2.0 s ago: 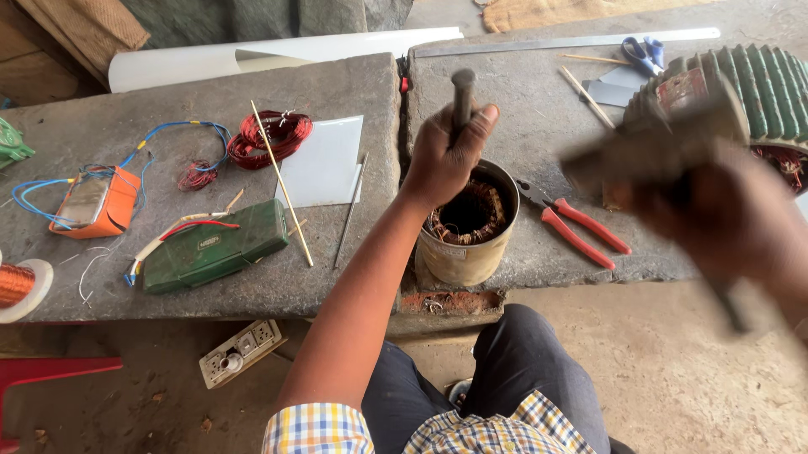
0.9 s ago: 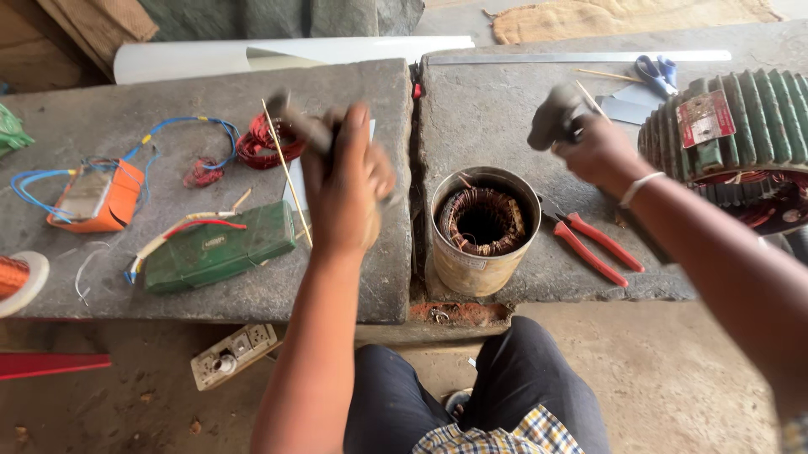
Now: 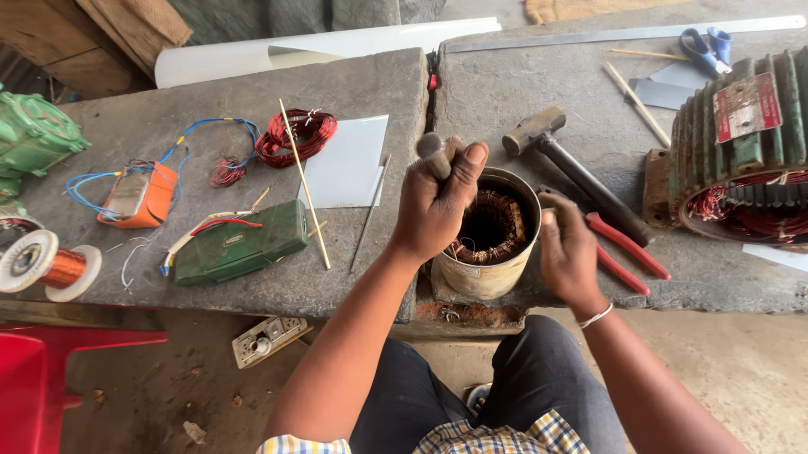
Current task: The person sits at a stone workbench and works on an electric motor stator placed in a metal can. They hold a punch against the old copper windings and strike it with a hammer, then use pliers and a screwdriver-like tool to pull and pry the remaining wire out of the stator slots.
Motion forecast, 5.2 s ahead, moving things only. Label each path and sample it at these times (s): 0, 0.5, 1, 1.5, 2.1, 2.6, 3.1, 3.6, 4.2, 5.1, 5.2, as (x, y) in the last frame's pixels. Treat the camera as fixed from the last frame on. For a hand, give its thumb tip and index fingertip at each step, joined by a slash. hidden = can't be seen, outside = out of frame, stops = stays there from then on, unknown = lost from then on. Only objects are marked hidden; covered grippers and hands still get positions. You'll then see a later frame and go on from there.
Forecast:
cylindrical metal stator with copper windings: (486, 236) (481, 235) (483, 234) (485, 232) (506, 220) (496, 231) (489, 231) stops
steel chisel punch: (442, 170) (423, 132) (450, 139) (375, 144) (352, 210) (348, 230) stops
left hand: (476, 155)/(457, 192) (459, 128)/(458, 156) (478, 124)/(464, 158) (397, 139)/(404, 148) (380, 213)/(370, 198) (474, 188)/(485, 188) (464, 185)/(451, 194) (448, 229)/(468, 223) (432, 205)/(430, 209) (481, 192)/(478, 199) (482, 184)/(478, 200)
right hand: (540, 216)/(541, 198) (535, 215)/(535, 203) (531, 217)/(531, 206) (543, 215)/(540, 203) (558, 206)/(553, 198) (549, 214)/(544, 204) (536, 216)/(536, 204) (534, 216)/(533, 206) (527, 219)/(525, 208) stops

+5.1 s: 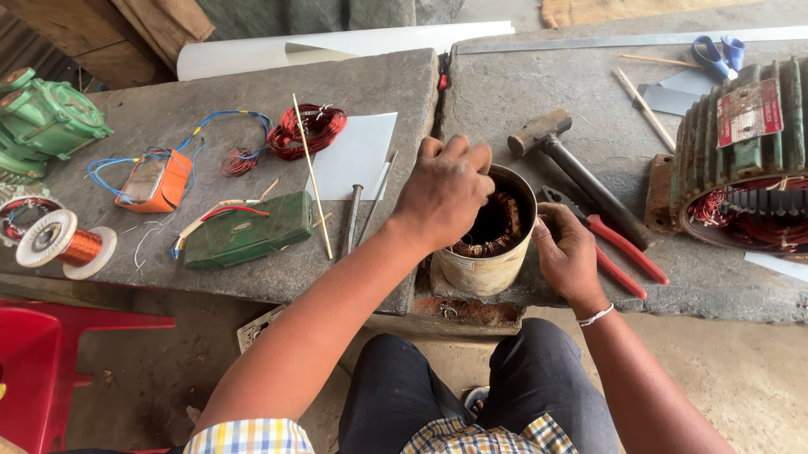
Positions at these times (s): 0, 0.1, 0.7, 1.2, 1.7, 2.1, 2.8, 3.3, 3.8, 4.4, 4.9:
steel chisel punch: (352, 221) (352, 221) (352, 221) (352, 221) (352, 221) (352, 221) (352, 221) (352, 221) (352, 221) (355, 225) (617, 191)
left hand: (485, 191)/(482, 197) (485, 183)/(482, 199) (499, 199)/(502, 189) (499, 198)/(501, 205) (499, 189)/(509, 186) (487, 198)/(494, 214) (506, 189)/(499, 193) (469, 166)/(460, 150) (426, 167)/(426, 146) (368, 208)/(356, 195) (635, 220)/(657, 184)
right hand: (531, 220)/(532, 210) (531, 221)/(531, 210) (533, 221)/(534, 210) (535, 224)/(535, 213) (534, 224)/(534, 214) (531, 224)/(532, 213) (532, 223)/(532, 212) (559, 178)/(532, 171) (551, 252)/(550, 218) (578, 244)/(596, 219) (593, 262)/(623, 192)

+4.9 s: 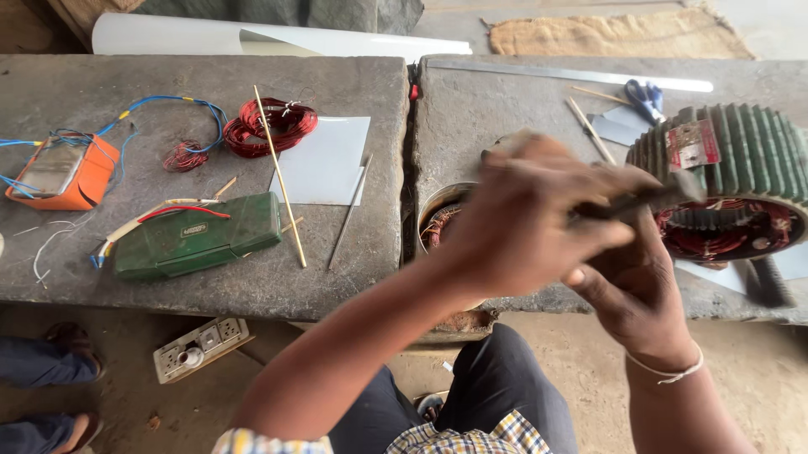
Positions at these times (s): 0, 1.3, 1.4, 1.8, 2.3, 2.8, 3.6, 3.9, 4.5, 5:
cylindrical metal stator with copper windings: (452, 240) (471, 247) (469, 249) (472, 249) (469, 247) (466, 249) (436, 206) (426, 205) (465, 272) (430, 240)
steel chisel punch: (625, 204) (667, 235) (597, 229) (649, 225) (602, 208) (532, 192) (543, 204) stops
left hand: (620, 231)/(639, 199) (469, 170)/(470, 155) (469, 171)/(470, 157) (492, 197)/(501, 193) (464, 229)/(458, 230) (478, 212)/(467, 190) (413, 123)/(404, 103) (436, 126)/(429, 136) (525, 323)/(541, 295) (401, 237)/(423, 225)
right hand: (573, 269)/(597, 206) (639, 224)/(598, 228) (580, 230)/(580, 224) (638, 220)/(630, 210) (582, 213)/(589, 209) (528, 190)/(531, 166) (470, 184)/(480, 159) (425, 225)/(475, 183) (536, 296)/(517, 258) (608, 408)/(582, 368)

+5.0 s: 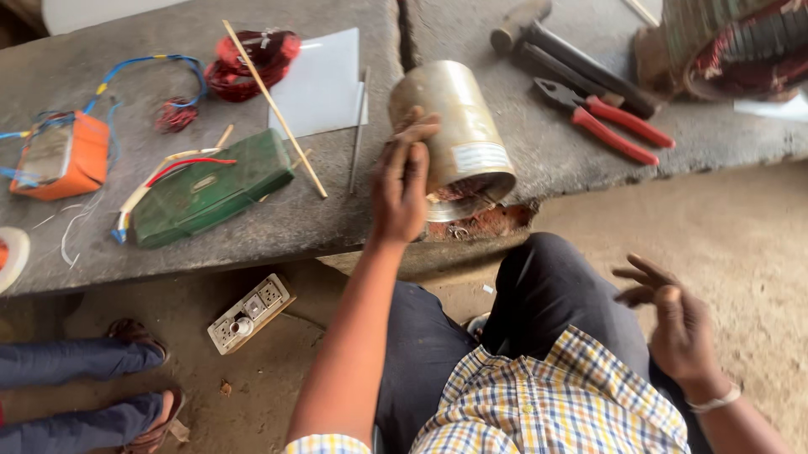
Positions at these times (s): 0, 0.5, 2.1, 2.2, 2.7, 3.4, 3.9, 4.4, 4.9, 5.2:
cylindrical metal stator with copper windings: (451, 139) (447, 138) (449, 143) (449, 143) (449, 143) (449, 143) (449, 143) (449, 143) (457, 124) (476, 113)
left hand: (418, 148)/(438, 133) (409, 207)/(399, 164) (394, 296)/(378, 264) (375, 309)/(367, 284) unknown
right hand: (669, 283)/(634, 252) (470, 305)/(463, 292) (490, 322)/(478, 311) (487, 326)/(476, 315) (528, 301)/(519, 294) (556, 272)/(552, 259) (513, 237)/(511, 229) (494, 308)/(486, 297) (478, 325)/(473, 315) (473, 332)/(467, 321)

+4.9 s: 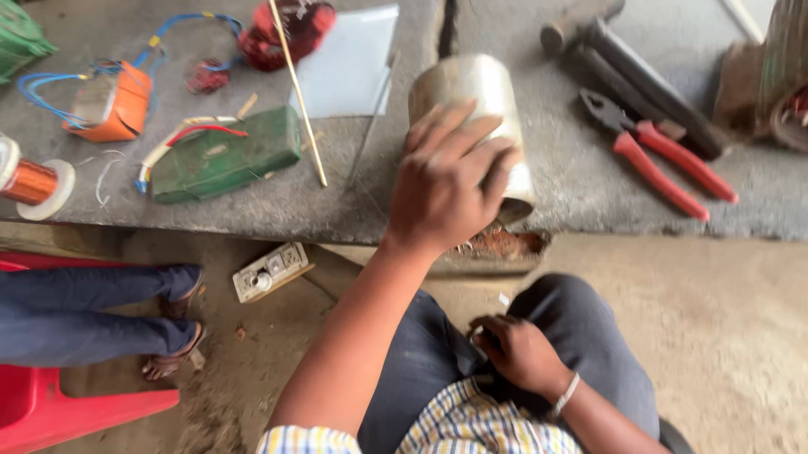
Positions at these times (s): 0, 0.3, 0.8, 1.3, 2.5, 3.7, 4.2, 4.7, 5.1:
cylindrical metal stator with copper windings: (473, 132) (502, 120) (494, 116) (519, 114) (518, 112) (484, 122) (470, 123) (473, 125) (513, 123)
left hand: (527, 155)/(512, 150) (627, 135)/(576, 144) (563, 16)/(529, 42) (593, 18)/(562, 24) (596, 8)/(575, 11) (511, 48)/(494, 22) (477, 53)/(465, 35) (487, 51)/(477, 35) (552, 47)/(539, 33)
right hand: (475, 339)/(473, 326) (468, 344)/(466, 332) (461, 341)/(459, 331) (465, 348)/(465, 336) (463, 353)/(461, 339) (482, 299)/(488, 241) (459, 234)/(474, 165) (460, 243)/(468, 172) (487, 245)/(509, 166)

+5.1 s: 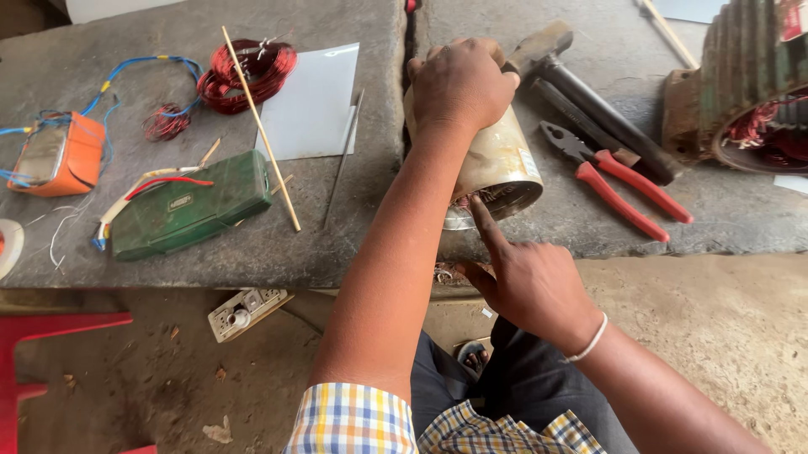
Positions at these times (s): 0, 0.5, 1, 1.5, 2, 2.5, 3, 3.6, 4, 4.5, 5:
red-handled pliers: (609, 177) (609, 177) (609, 177) (609, 177) (609, 177) (609, 177) (606, 168) (533, 275) (525, 264) (501, 283) (526, 307)
left hand: (510, 77)/(496, 63) (515, 79)/(500, 64) (523, 78)/(500, 60) (517, 68)/(508, 64) (531, 70)/(506, 58) (531, 67)/(504, 55) (503, 60)/(490, 53) (496, 63)/(486, 59) (498, 73)/(492, 61) (489, 69)/(484, 66) (490, 71)/(487, 66)
right hand: (466, 272)/(480, 193) (457, 254)/(476, 189) (463, 249)/(481, 185) (472, 244)/(491, 182) (471, 286)/(482, 235) (499, 215)/(493, 189) (596, 202)/(631, 151) (555, 307)/(527, 290) (553, 269)/(505, 272) (494, 301)/(498, 278) (540, 329)/(498, 306)

